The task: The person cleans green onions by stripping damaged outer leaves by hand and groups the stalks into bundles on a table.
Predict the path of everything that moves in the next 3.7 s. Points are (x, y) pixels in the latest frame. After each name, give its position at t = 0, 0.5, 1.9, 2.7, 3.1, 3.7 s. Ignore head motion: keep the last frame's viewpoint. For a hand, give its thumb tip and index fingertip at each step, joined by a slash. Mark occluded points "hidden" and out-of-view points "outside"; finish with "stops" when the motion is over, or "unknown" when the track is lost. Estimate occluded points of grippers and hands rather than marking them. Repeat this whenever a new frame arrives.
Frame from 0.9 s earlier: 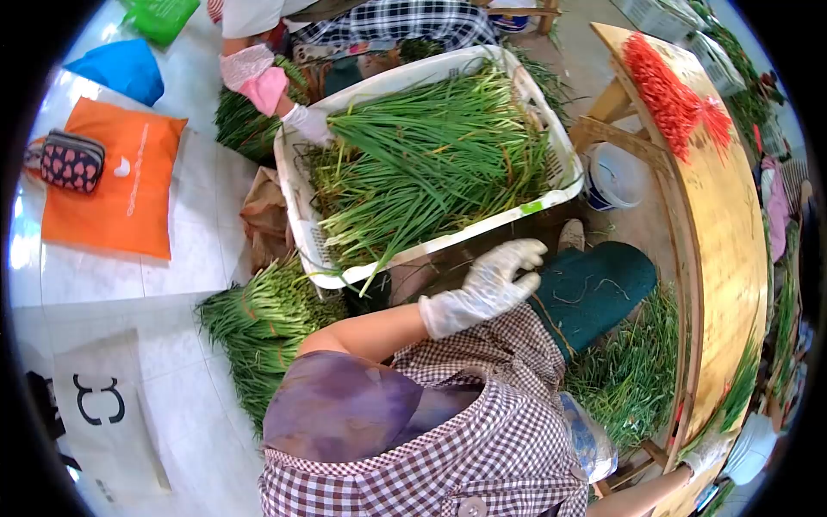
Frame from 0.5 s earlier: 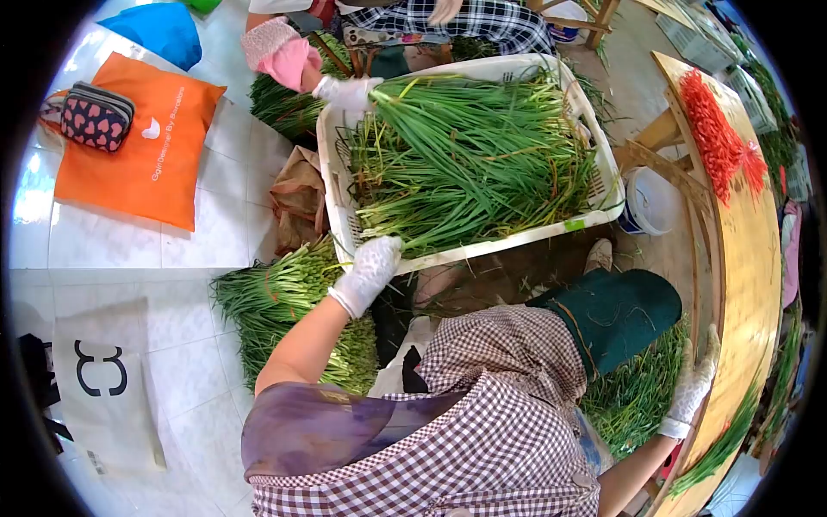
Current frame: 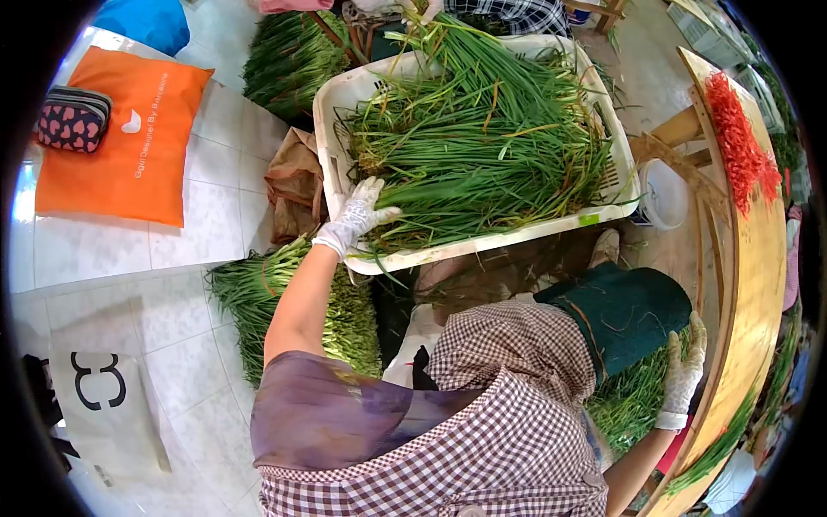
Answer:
bunch of green onions: hidden (451, 173) (517, 215) (750, 397) (708, 432) hidden
left hand: (387, 211)/(380, 181) (383, 189)/(374, 176) (537, 282)/(525, 277) (690, 353)/(686, 344) (729, 425)/(715, 441) unknown
right hand: (677, 334)/(694, 313) (668, 337)/(685, 314) (499, 253)/(497, 253) (714, 440)/(713, 423) (652, 475)/(650, 440) unknown

